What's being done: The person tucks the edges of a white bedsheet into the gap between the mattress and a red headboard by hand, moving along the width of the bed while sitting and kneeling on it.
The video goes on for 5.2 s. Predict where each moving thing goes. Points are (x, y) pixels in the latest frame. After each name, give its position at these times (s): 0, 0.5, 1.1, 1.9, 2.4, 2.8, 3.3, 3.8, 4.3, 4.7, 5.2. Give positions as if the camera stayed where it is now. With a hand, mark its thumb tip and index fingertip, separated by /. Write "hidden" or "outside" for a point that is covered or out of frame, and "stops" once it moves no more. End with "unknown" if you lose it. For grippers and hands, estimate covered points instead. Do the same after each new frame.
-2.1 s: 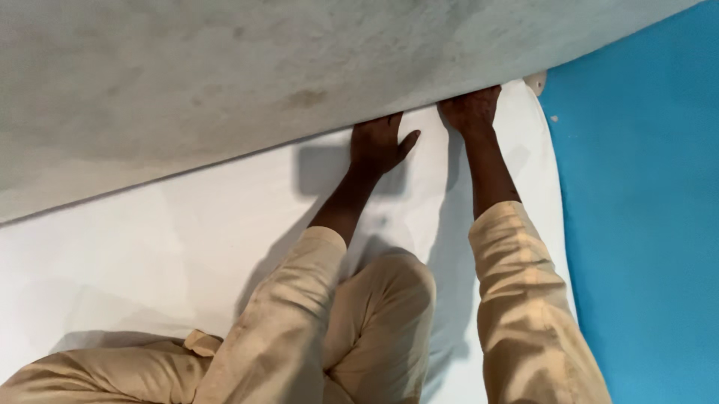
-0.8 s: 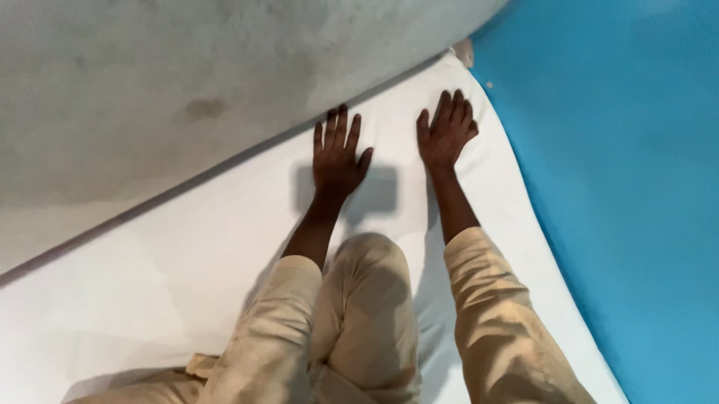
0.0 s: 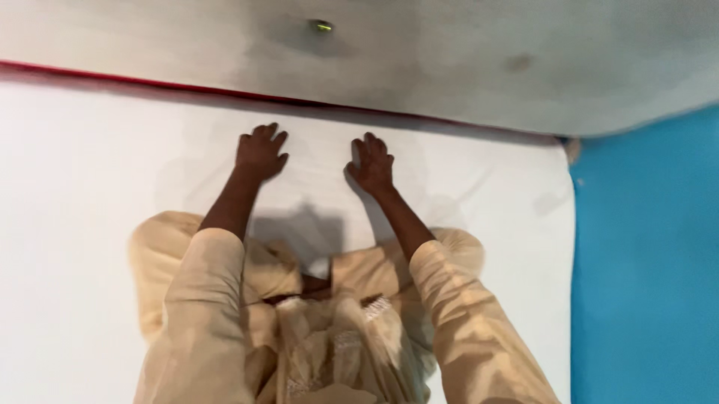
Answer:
white bedsheet: (315, 185) (315, 185) (315, 185) (315, 185) (315, 185) (315, 185) (315, 185) (315, 185) (315, 185) (315, 185) (305, 241)
left hand: (286, 155)/(282, 132) (113, 189)/(97, 168) (81, 282)/(52, 262) (191, 364)/(180, 345) (13, 303)/outside (78, 304)/(40, 286) (117, 310)/(79, 300) (112, 309)/(67, 298) (240, 267)/(218, 263) (27, 196)/(32, 192) (155, 184)/(146, 160)
right hand: (350, 166)/(358, 140) (272, 144)/(265, 119) (17, 115)/outside (16, 221)/outside (59, 202)/(42, 173) (141, 208)/(139, 174) (108, 204)/(94, 176) (122, 194)/(91, 165) (290, 207)/(273, 181) (244, 171)/(228, 155) (273, 176)/(267, 165)

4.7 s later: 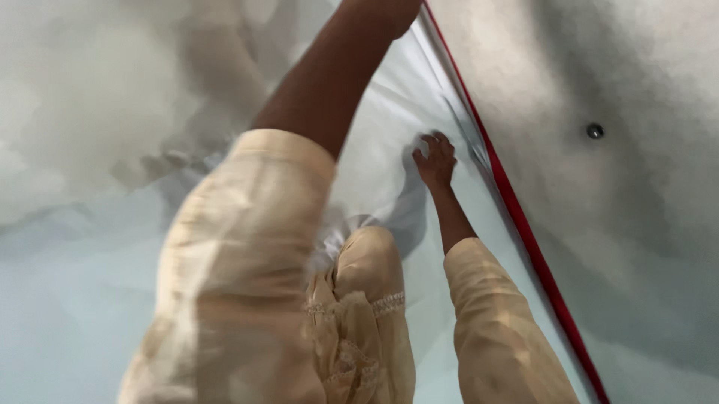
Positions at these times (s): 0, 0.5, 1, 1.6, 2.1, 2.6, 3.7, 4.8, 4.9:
white bedsheet: (376, 180) (365, 249) (342, 267) (341, 273) (345, 280) (340, 268) (345, 271) (337, 297) (331, 298)
left hand: (390, 37)/(389, 38) (390, 102)/(407, 91) (403, 103)/(405, 100) (413, 106)/(414, 104) unknown
right hand: (417, 156)/(424, 141) (431, 176)/(436, 170) (427, 175)/(442, 170) (437, 181)/(452, 176) (433, 182)/(447, 181) (433, 194)/(448, 183) (439, 222)/(466, 215) (453, 244)/(462, 245) (452, 246)/(458, 247)

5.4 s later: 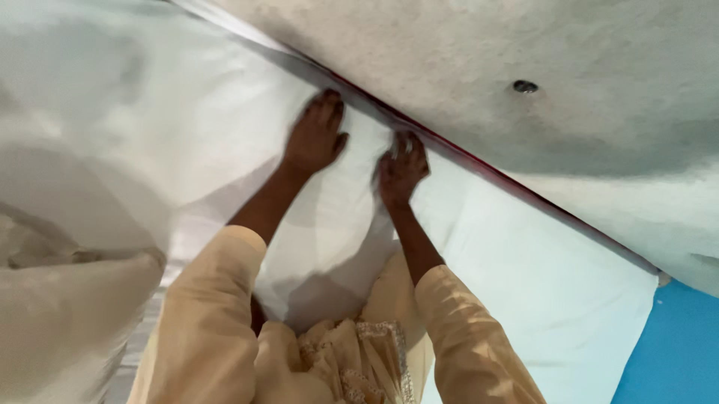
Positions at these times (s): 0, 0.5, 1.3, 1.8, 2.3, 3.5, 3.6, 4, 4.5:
white bedsheet: (337, 224) (277, 180) (273, 180) (273, 177) (271, 183) (299, 187) (297, 188) (297, 196) (306, 203)
left hand: (345, 138)/(338, 102) (282, 59)/(270, 26) (271, 71)/(256, 25) (271, 43)/(264, 24) (281, 63)/(266, 29) (295, 64)/(286, 50) (293, 70)/(285, 45) (304, 97)/(313, 61) (314, 100)/(314, 70)
right hand: (384, 156)/(399, 135) (284, 69)/(307, 43) (268, 72)/(277, 36) (265, 61)/(282, 34) (286, 70)/(307, 49) (316, 91)/(310, 50) (311, 93)/(310, 56) (316, 103)/(332, 68) (322, 108)/(331, 79)

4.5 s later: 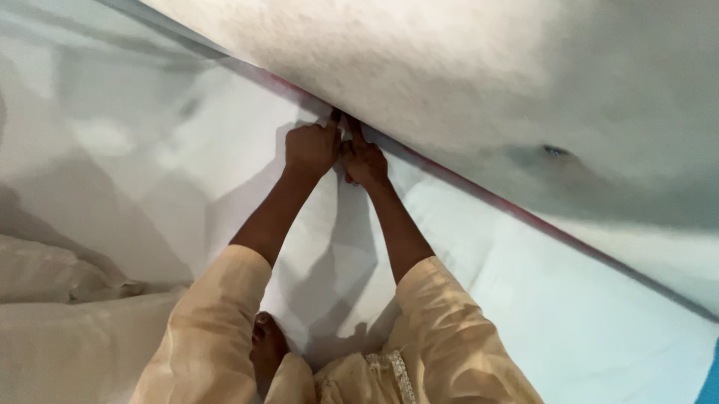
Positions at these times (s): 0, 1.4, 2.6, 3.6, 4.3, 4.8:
white bedsheet: (337, 241) (349, 247) (297, 225) (289, 229) (283, 227) (297, 236)
left hand: (337, 138)/(335, 109) (371, 156)/(370, 121) (288, 106)/(277, 90) (270, 107)/(263, 111) (270, 104)/(259, 75) (293, 118)/(288, 84)
right hand: (346, 146)/(352, 115) (374, 158)/(392, 129) (292, 125)/(293, 77) (270, 126)/(273, 74) (273, 124)/(286, 77) (294, 145)/(330, 101)

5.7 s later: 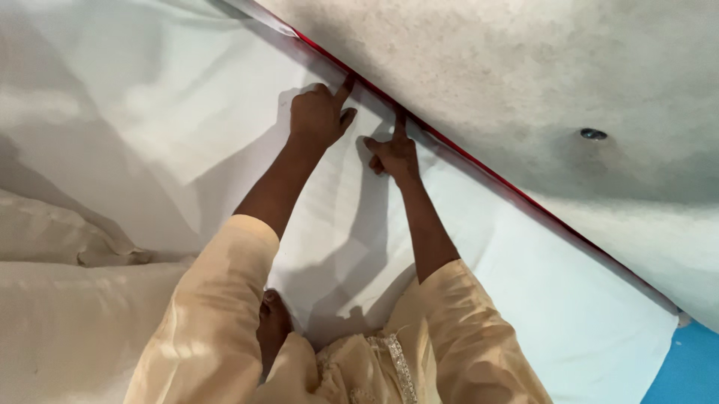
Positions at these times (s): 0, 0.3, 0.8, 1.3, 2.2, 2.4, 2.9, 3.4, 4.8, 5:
white bedsheet: (343, 230) (349, 230) (353, 231) (354, 233) (373, 241) (372, 242) (376, 240) (375, 246) (371, 242) (363, 245)
left hand: (353, 112)/(350, 73) (361, 116)/(356, 79) (362, 116)/(357, 82) (360, 117)/(354, 79) (356, 120)/(352, 86) (355, 118)/(349, 88) (348, 122)/(346, 90) (346, 116)/(346, 82) (397, 191)/(406, 158) (392, 194)/(404, 163)
right hand: (363, 141)/(403, 104) (372, 144)/(403, 106) (375, 145)/(410, 110) (402, 157)/(433, 138) (436, 182)/(437, 156) (429, 181)/(429, 156) (456, 201)/(464, 176) (455, 211)/(470, 181) (454, 199)/(458, 184) (449, 199)/(460, 173)

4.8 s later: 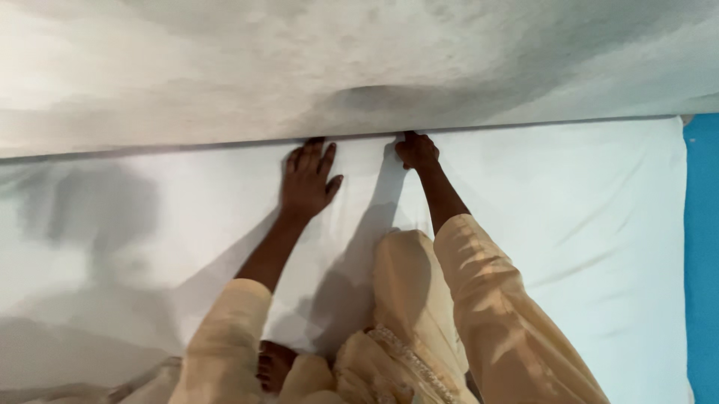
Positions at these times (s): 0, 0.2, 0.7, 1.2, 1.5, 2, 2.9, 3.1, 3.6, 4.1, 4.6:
white bedsheet: (348, 230) (343, 236) (356, 232) (347, 245) (354, 243) (359, 244) (382, 254) stops
left hand: (341, 178)/(331, 145) (338, 182)/(332, 150) (329, 196)/(328, 160) (330, 164)/(321, 138) (342, 164)/(322, 135) (355, 161)/(344, 130) (399, 172)/(390, 142) (407, 182)/(398, 146) (398, 175)/(390, 145) (404, 189)/(398, 152) (400, 180)/(398, 150)
right hand: (407, 149)/(407, 131) (403, 151)/(403, 121) (394, 152)/(385, 133) (361, 168)/(360, 138) (370, 162)/(375, 164) (382, 170)/(381, 133) (418, 170)/(419, 140) (413, 172)/(411, 148) (419, 173)/(425, 143) (428, 173)/(430, 174) (436, 165)/(440, 155)

